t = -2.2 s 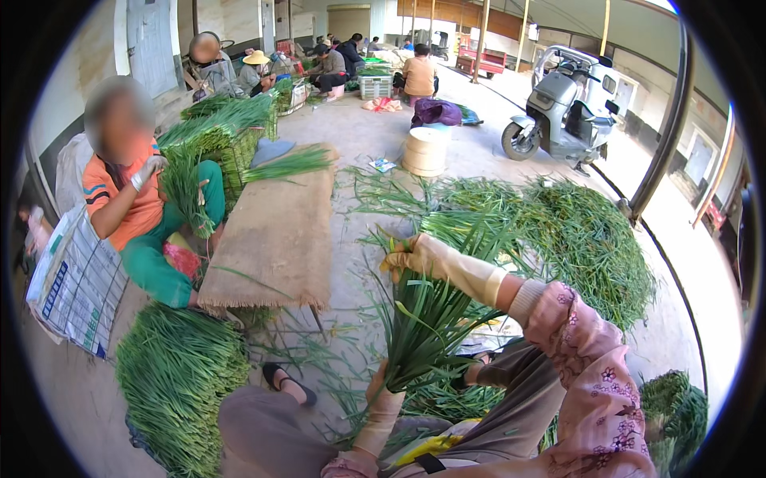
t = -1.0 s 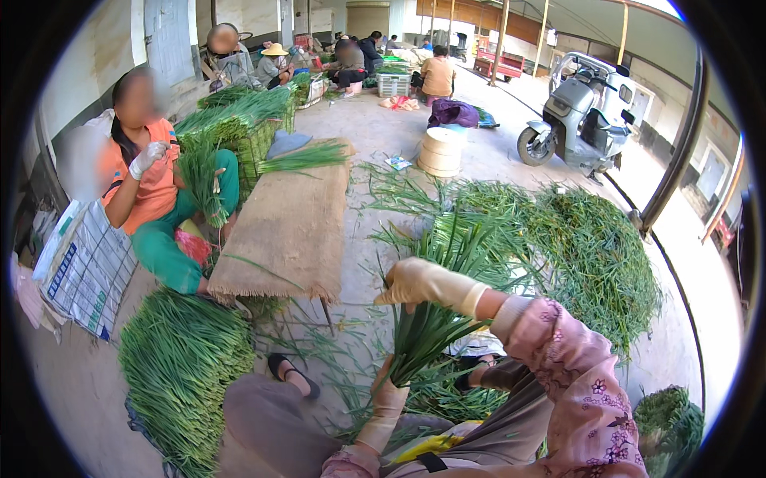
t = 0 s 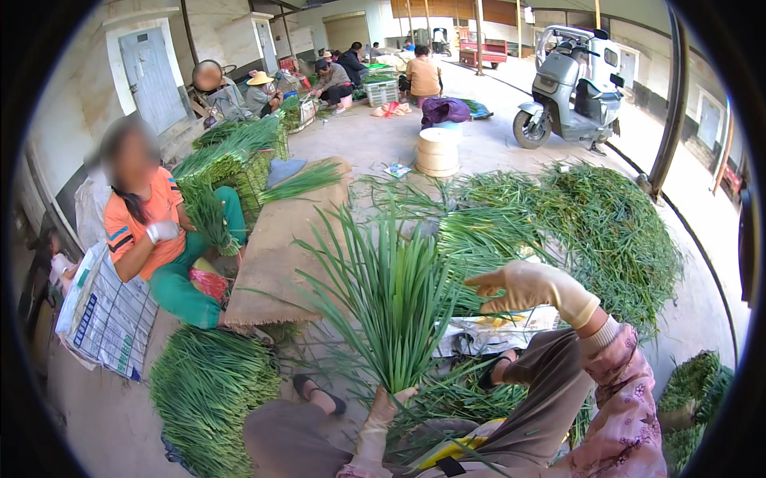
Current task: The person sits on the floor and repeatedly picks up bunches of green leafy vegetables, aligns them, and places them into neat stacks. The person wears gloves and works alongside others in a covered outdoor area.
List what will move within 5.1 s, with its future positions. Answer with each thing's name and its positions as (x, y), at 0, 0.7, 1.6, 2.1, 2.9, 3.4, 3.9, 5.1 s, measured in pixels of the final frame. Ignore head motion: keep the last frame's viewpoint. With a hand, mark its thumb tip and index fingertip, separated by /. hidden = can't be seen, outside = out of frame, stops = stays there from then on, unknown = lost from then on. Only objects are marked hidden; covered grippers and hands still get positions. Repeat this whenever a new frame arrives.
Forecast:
bunch of green chives: (395, 311) (405, 318) (418, 320) (405, 339) (427, 361) (431, 374) (394, 365) (413, 371)
left hand: (412, 390)/(412, 381) (406, 395)/(418, 393) (420, 398)/(427, 390) (391, 386)/(403, 392) (404, 439)/(394, 426) (383, 440)/(373, 411) (363, 439)/(343, 393) (405, 343)/(422, 374)
right hand: (482, 305)/(467, 283) (423, 226)/(411, 227) (404, 183)/(387, 191) (505, 294)/(498, 281) (398, 421)/(377, 408) (378, 395)/(356, 379) (432, 336)/(419, 322) (430, 388)/(418, 343)

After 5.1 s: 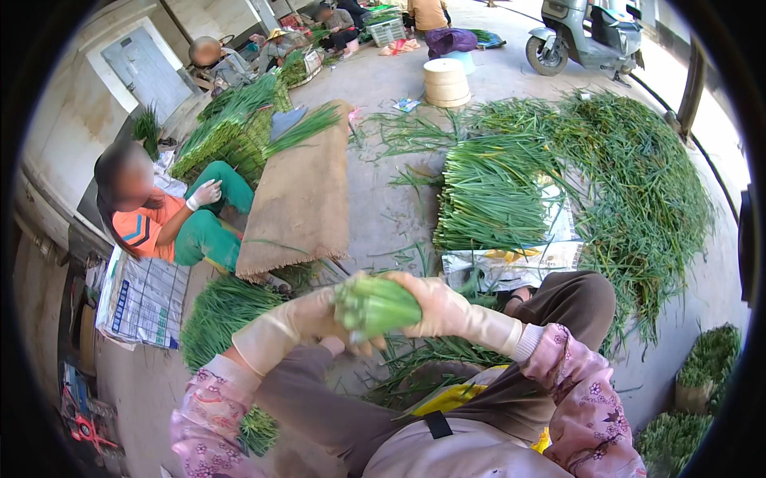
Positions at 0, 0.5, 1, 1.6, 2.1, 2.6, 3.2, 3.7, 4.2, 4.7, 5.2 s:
bunch of green chives: (377, 306) (404, 288) (331, 249) (333, 268) (335, 271) (339, 270) (329, 270) (337, 278) (337, 289) (336, 293) (349, 295)
left hand: (361, 275)/(389, 310) (351, 189)/(339, 181) (241, 226)/(254, 223) (250, 266)/(260, 263) (256, 266)/(267, 261) (257, 266)/(269, 260) (263, 293)/(277, 290) (267, 283)/(278, 280) (257, 272)/(266, 269) (258, 260)/(267, 261) (268, 260)/(278, 259)
right hand: (400, 326)/(384, 276) (362, 252)/(374, 200) (443, 212)/(441, 181) (411, 272)/(401, 270) (381, 297)/(384, 281) (384, 284)/(386, 276) (428, 317)/(415, 319) (394, 334)/(392, 311) (436, 301)/(433, 298) (393, 310)/(386, 293) (415, 245)/(414, 251)

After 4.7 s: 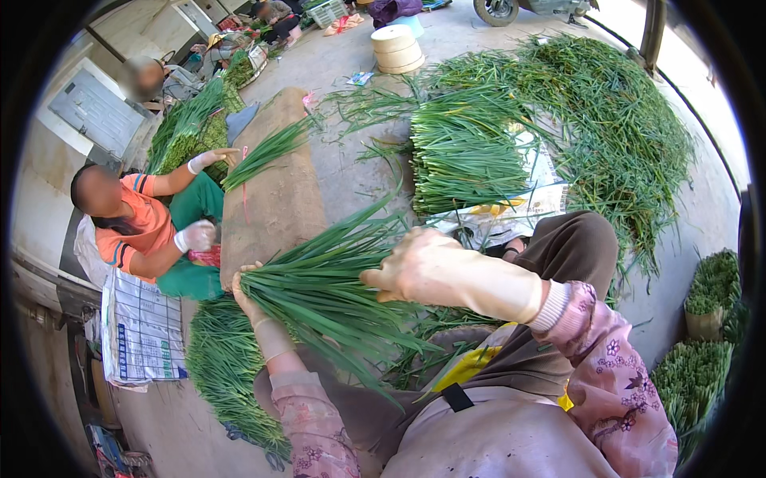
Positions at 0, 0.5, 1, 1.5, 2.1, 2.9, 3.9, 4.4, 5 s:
bunch of green chives: (323, 287) (337, 286) (351, 297) (370, 302) (393, 306) (326, 234) (269, 162) stops
left hand: (236, 273)/(245, 272) (245, 270)/(256, 267) (272, 267)/(281, 265) (271, 270)/(278, 270) (317, 251)/(320, 246) (284, 204)/(262, 194) (262, 250)/(254, 262) (250, 237)/(241, 245) (399, 236)/(413, 237)
right hand: (386, 295)/(375, 278) (395, 220)/(395, 226) (325, 224)/(326, 236) (383, 225)/(372, 220) (323, 250)/(332, 247) (319, 266)/(312, 199) (253, 190)/(235, 175) (281, 227)/(259, 206) (491, 157)/(496, 148)

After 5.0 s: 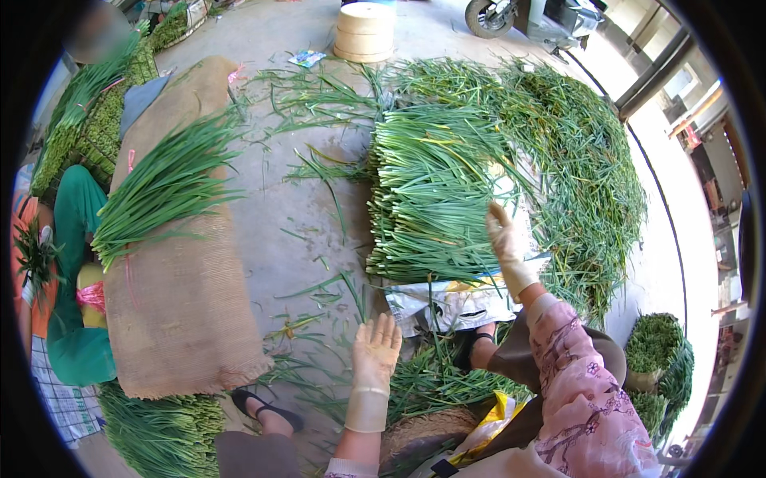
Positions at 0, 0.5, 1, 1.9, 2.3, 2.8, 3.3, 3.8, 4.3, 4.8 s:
bunch of green chives: hidden hidden hidden (444, 221) (450, 225) (478, 216) (579, 181) (370, 407) (226, 385) hidden
left hand: (359, 326)/(373, 319) (369, 282)/(379, 273) (402, 263)/(397, 247) (405, 274)/(400, 258) (406, 276)/(400, 259) (401, 284)/(398, 262) (399, 346)/(401, 324) outside/(423, 431) (350, 466)/(324, 426) (112, 406)/(65, 330)
right hand: (484, 221)/(491, 209) (396, 237)/(394, 218) (400, 233)/(393, 191) (418, 248)/(413, 238) (420, 253)/(412, 242) (465, 213)/(461, 200) (574, 139)/(575, 128) outside outside/(308, 402) unknown

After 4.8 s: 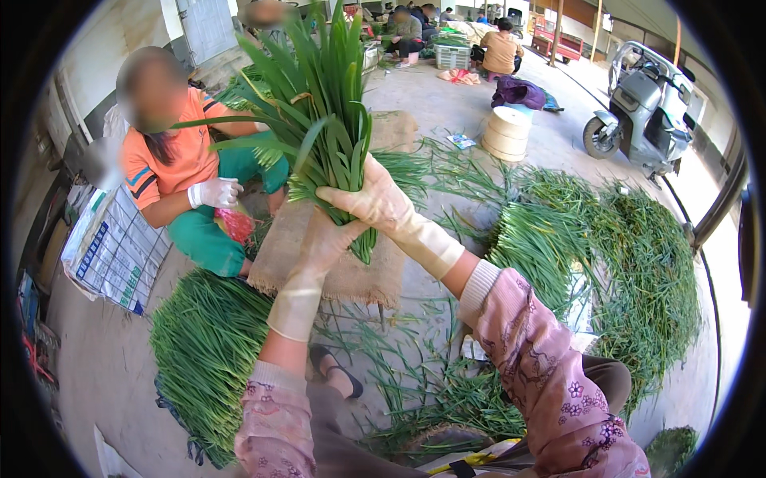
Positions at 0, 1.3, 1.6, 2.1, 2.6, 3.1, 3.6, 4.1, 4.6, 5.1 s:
bunch of green chives: (329, 137) (376, 374) (343, 378) (265, 360) (350, 385) (381, 380) (380, 389) (402, 387) (354, 335) (473, 338)
left hand: (380, 219)/(355, 182) (330, 363)/(324, 347) (301, 372)/(293, 347) (220, 338)/(218, 324) (308, 355)/(318, 330) (367, 355)/(372, 330) (360, 371)/(356, 349) (399, 376)/(398, 359) (371, 324)/(362, 311) (486, 328)/(455, 304)
right hand: (323, 207)/(330, 148) (484, 382)/(487, 358) (519, 366)/(522, 358) (521, 384)/(524, 368) (439, 408)/(426, 399) (585, 341)/(563, 342) (452, 399)/(454, 385) (447, 391)/(441, 392) (477, 426)/(473, 385) (468, 379)/(458, 342)

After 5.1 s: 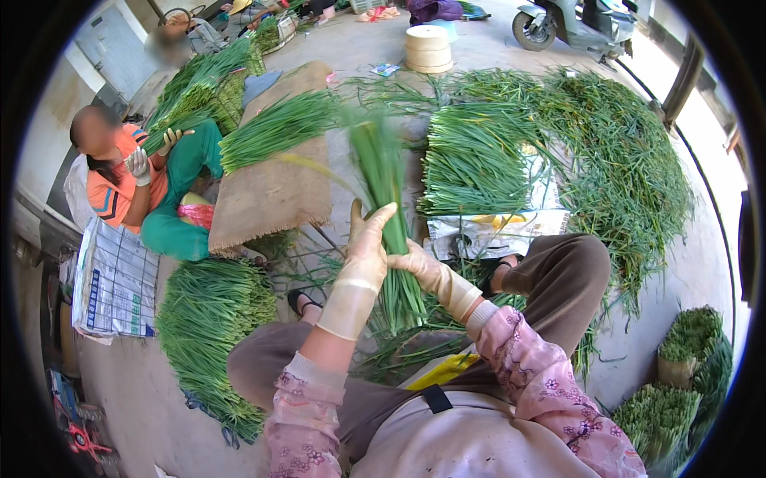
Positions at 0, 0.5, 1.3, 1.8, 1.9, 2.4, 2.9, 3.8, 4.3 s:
bunch of green chives: (385, 221) (398, 185) (351, 231) (347, 223) (346, 221) (336, 205) (334, 221) (292, 221) (310, 222)
left hand: (389, 206)/(364, 197) (408, 301)/(410, 271) (385, 307)/(391, 289) (385, 306)/(392, 291) (387, 305)/(392, 290) (395, 292)/(388, 284) (377, 293)/(384, 287) (347, 283)/(350, 274) (371, 305)/(371, 293)
right hand: (387, 260)/(379, 231) (391, 229)/(380, 226) (382, 301)/(374, 270) (398, 265)/(392, 230) (402, 250)/(401, 220) (378, 241)/(391, 226) (379, 231)/(383, 230) (445, 301)/(434, 293) (355, 185)/(369, 158)

